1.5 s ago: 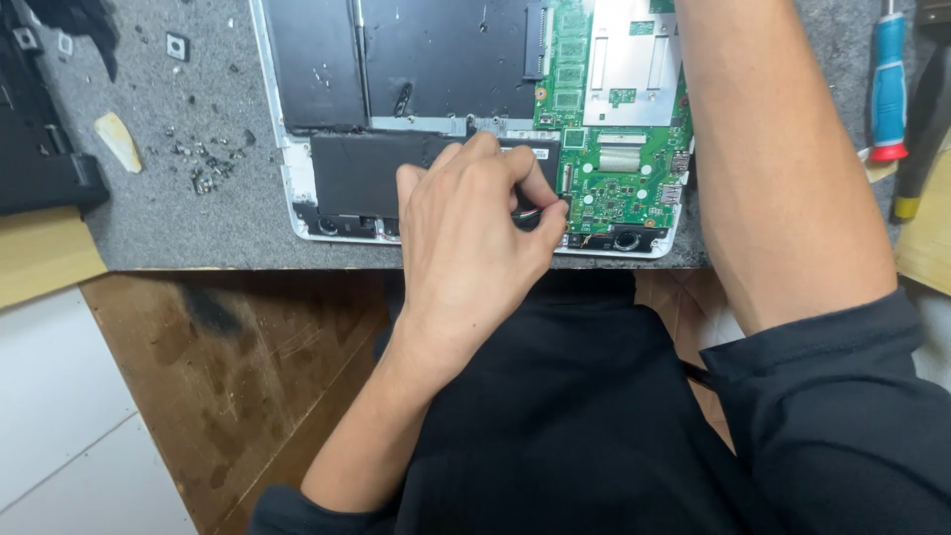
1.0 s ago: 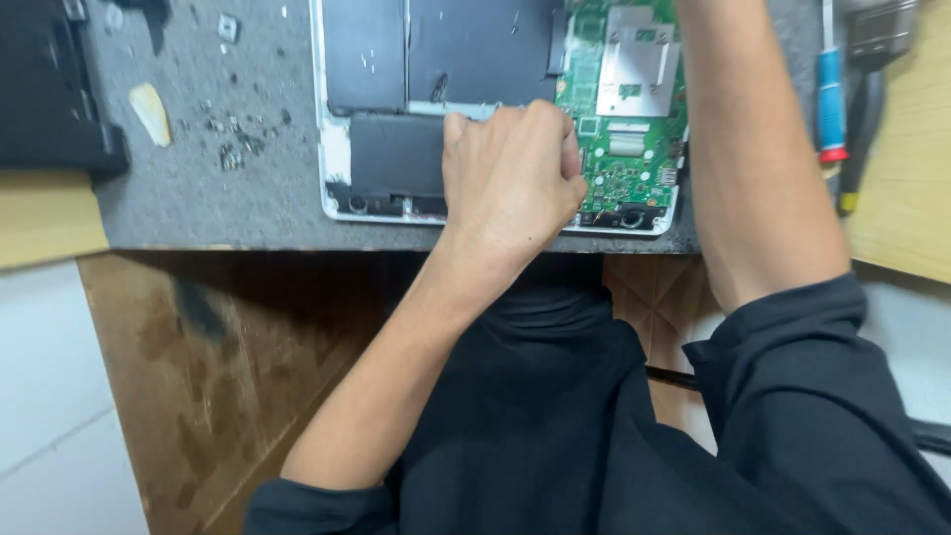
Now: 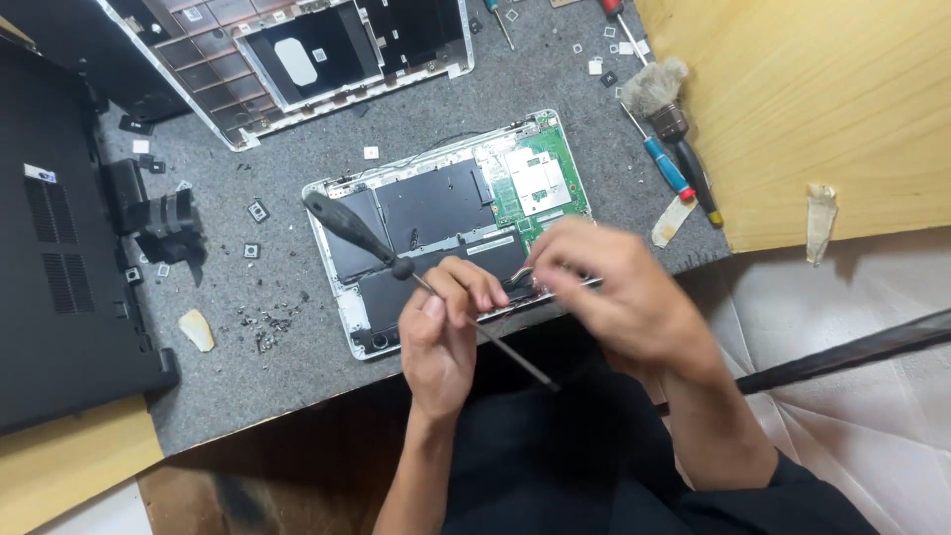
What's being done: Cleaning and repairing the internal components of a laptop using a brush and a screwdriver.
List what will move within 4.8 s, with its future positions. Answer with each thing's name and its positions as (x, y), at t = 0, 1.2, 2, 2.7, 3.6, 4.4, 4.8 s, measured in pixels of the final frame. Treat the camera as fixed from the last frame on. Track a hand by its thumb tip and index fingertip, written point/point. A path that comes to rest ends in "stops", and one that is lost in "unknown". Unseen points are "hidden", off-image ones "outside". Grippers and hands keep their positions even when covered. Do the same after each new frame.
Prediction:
long screwdriver with black handle: (407, 272) (532, 329) (531, 320) (531, 325) (505, 332) (386, 263) (388, 261)
fluffy brush with black and yellow handle: (673, 129) (528, 163) (468, 139) (383, 177) (588, 145) (639, 167) (650, 191)
left hand: (435, 299)/(463, 324) (514, 302)/(518, 278) (510, 297)/(511, 275) (510, 299)/(517, 279) (472, 301)/(494, 285) (362, 266)/(371, 247) (363, 265)/(373, 249)
right hand: (542, 262)/(550, 278) (501, 167)/(509, 183) (425, 162)/(415, 157) (357, 183)/(386, 196) (556, 147)/(557, 141) (592, 158)/(589, 163) (591, 178)/(588, 183)

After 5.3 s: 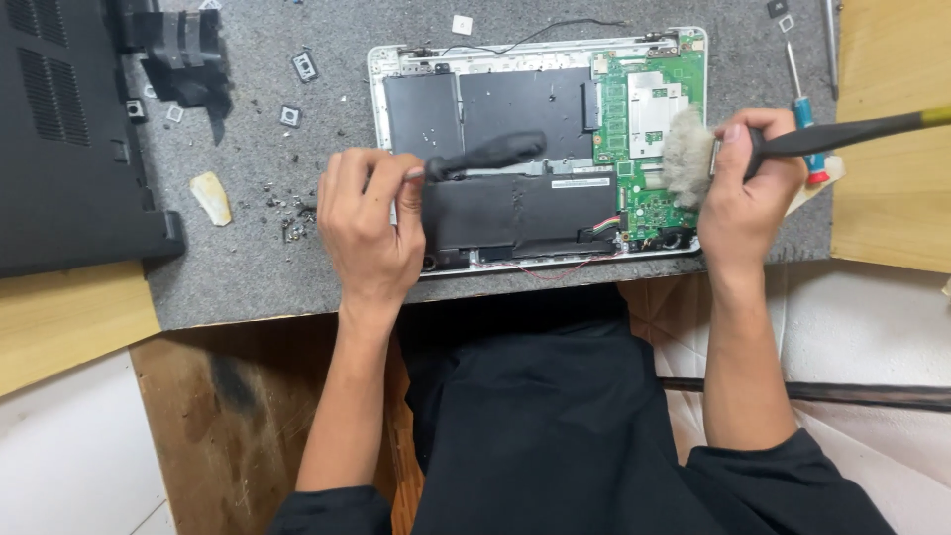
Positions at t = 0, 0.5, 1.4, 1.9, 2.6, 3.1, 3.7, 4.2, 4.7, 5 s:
long screwdriver with black handle: (437, 168) (307, 258) (440, 200) (367, 248) (595, 342) (603, 303) (700, 248) (764, 249) (738, 242) (727, 238)
fluffy brush with black and yellow handle: (773, 146) (754, 173) (817, 68) (757, 81) stops
left hand: (417, 172)/(418, 170) (321, 230)/(352, 196) (421, 198)/(442, 170) (372, 208)/(394, 178) (473, 288)/(475, 261) (408, 276)/(401, 263) (333, 224)/(332, 208) (500, 215)/(479, 198) (451, 215)/(443, 210) (296, 248)/(280, 231)
right hand: (739, 124)/(726, 133) (734, 149)/(717, 160) (786, 50)/(868, 4) (665, 208)/(652, 197) (572, 346)/(559, 310) (580, 317)/(565, 282) (682, 256)/(673, 234) (755, 257)/(741, 233) (723, 250)/(709, 232) (714, 245)/(702, 226)

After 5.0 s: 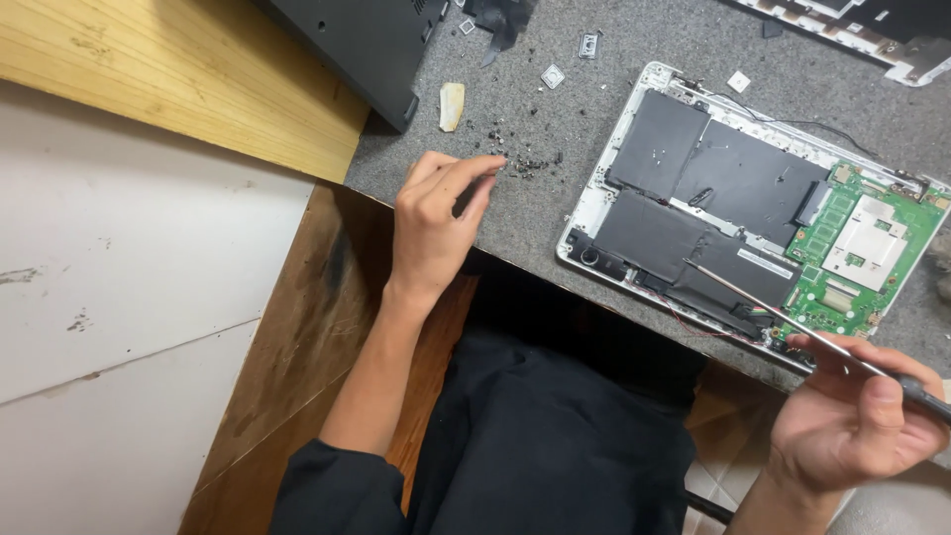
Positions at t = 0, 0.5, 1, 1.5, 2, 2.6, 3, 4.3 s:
long screwdriver with black handle: (892, 380) (887, 386) (890, 391) (908, 406) (936, 427) (925, 422) (913, 411) (921, 426)
left hand: (495, 181)/(504, 159) (501, 168)/(505, 157) (498, 157)/(505, 147) (511, 149)/(504, 151) (519, 152)/(503, 150) (510, 133)/(493, 145) (510, 151)/(513, 158) (646, 268)/(636, 276)
right hand: (876, 381)/(867, 359) (863, 383)/(859, 364) (866, 388)/(860, 367) (888, 404)/(883, 383) (909, 421)/(901, 398) (904, 421)/(903, 399) (896, 413)/(888, 385) (894, 422)/(891, 400)

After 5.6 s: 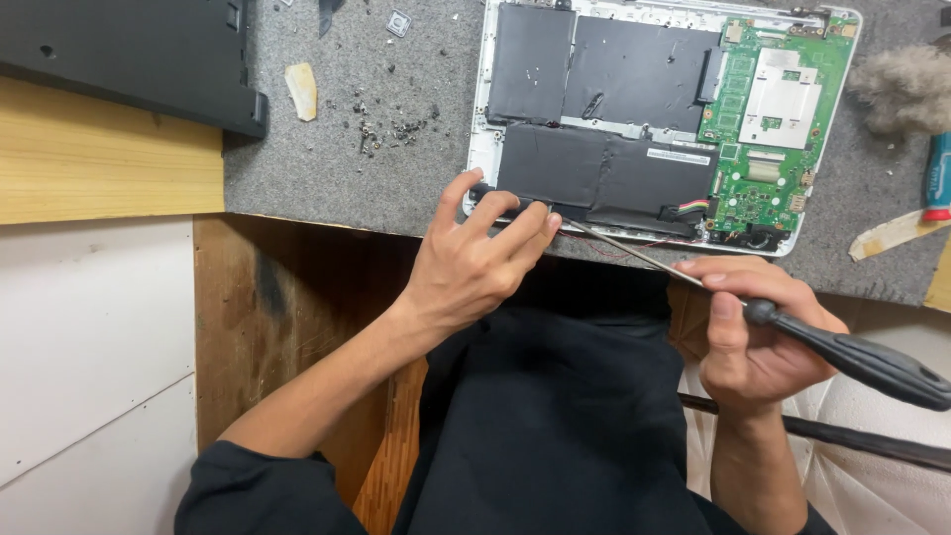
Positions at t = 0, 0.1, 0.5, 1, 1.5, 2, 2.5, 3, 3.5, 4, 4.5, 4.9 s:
long screwdriver with black handle: (759, 311) (755, 311) (770, 312) (751, 296) (739, 272) (661, 263) (653, 305) (680, 307) (694, 294) (667, 302) (635, 324) (631, 335)
left hand: (549, 217)/(545, 221) (547, 222)/(552, 219) (560, 218)/(553, 206) (558, 221)/(549, 213) (555, 215)/(546, 217) (542, 205)/(559, 172) (555, 197)/(565, 114) (551, 227)/(562, 111) (559, 220)/(564, 108) (560, 219)/(558, 129) stops
right hand: (725, 281)/(715, 282) (720, 280)/(709, 281) (733, 281)/(724, 283) (714, 265)/(703, 268) (695, 236)/(694, 245) (613, 232)/(614, 243) (608, 274)/(617, 270) (631, 271)/(639, 271) (645, 260)/(647, 264) (621, 265)/(626, 267) (595, 290)/(605, 287) (596, 301)/(608, 298)

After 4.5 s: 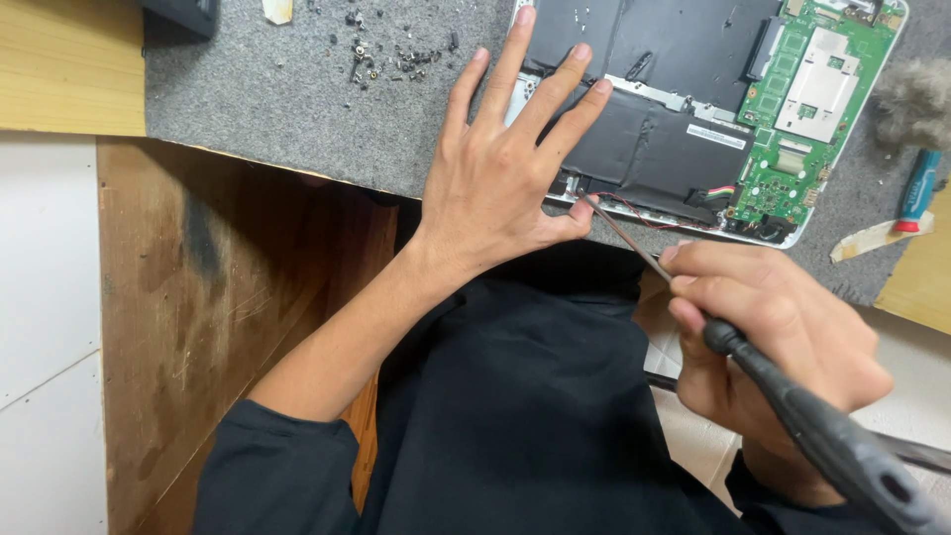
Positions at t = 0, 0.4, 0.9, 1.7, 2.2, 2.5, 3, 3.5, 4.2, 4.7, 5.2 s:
long screwdriver with black handle: (725, 336) (715, 348) (755, 329) (717, 304) (747, 283) (751, 264) (764, 214) (749, 219) (675, 158) (733, 143) (721, 170)
left hand: (581, 192)/(606, 86) (582, 191)/(605, 85) (581, 192)/(605, 83) (574, 214)/(624, 110) (630, 222)/(643, 220) (613, 198)/(633, 216) (653, 231)/(655, 224) (618, 200)/(646, 219) (618, 197)/(645, 201) (646, 226)/(665, 202) (626, 207)/(658, 222)
right hand: (681, 294)/(678, 288) (679, 305)/(680, 300) (709, 277)/(702, 280) (666, 261)/(671, 279) (660, 242)/(675, 248) (656, 225)/(676, 240) (636, 201)/(673, 212) (625, 212)/(628, 213) (668, 219)/(683, 169) (826, 150)/(772, 152) (666, 122)/(739, 169)

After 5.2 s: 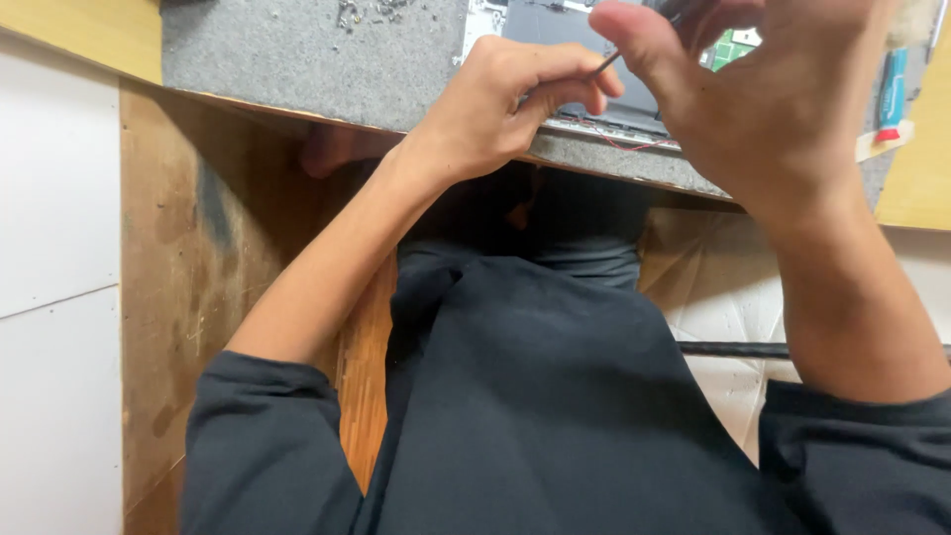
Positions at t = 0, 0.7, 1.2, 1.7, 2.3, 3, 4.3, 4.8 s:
long screwdriver with black handle: (664, 13) outside (830, 11) (840, 7) (803, 8) (802, 2) (808, 6) (809, 6)
left hand: (583, 70)/(615, 79) (557, 81)/outside (601, 87)/outside (649, 87)/(649, 39) (660, 122)/(666, 19) (645, 117)/(684, 30) (651, 116)/(681, 39) (651, 116)/(678, 41)
right hand: outside/(681, 10) outside (810, 23)/(811, 7) (814, 28)/outside (777, 42)/(780, 9) (772, 33)/(769, 10) (775, 35)/(780, 16) (778, 32)/(780, 13)

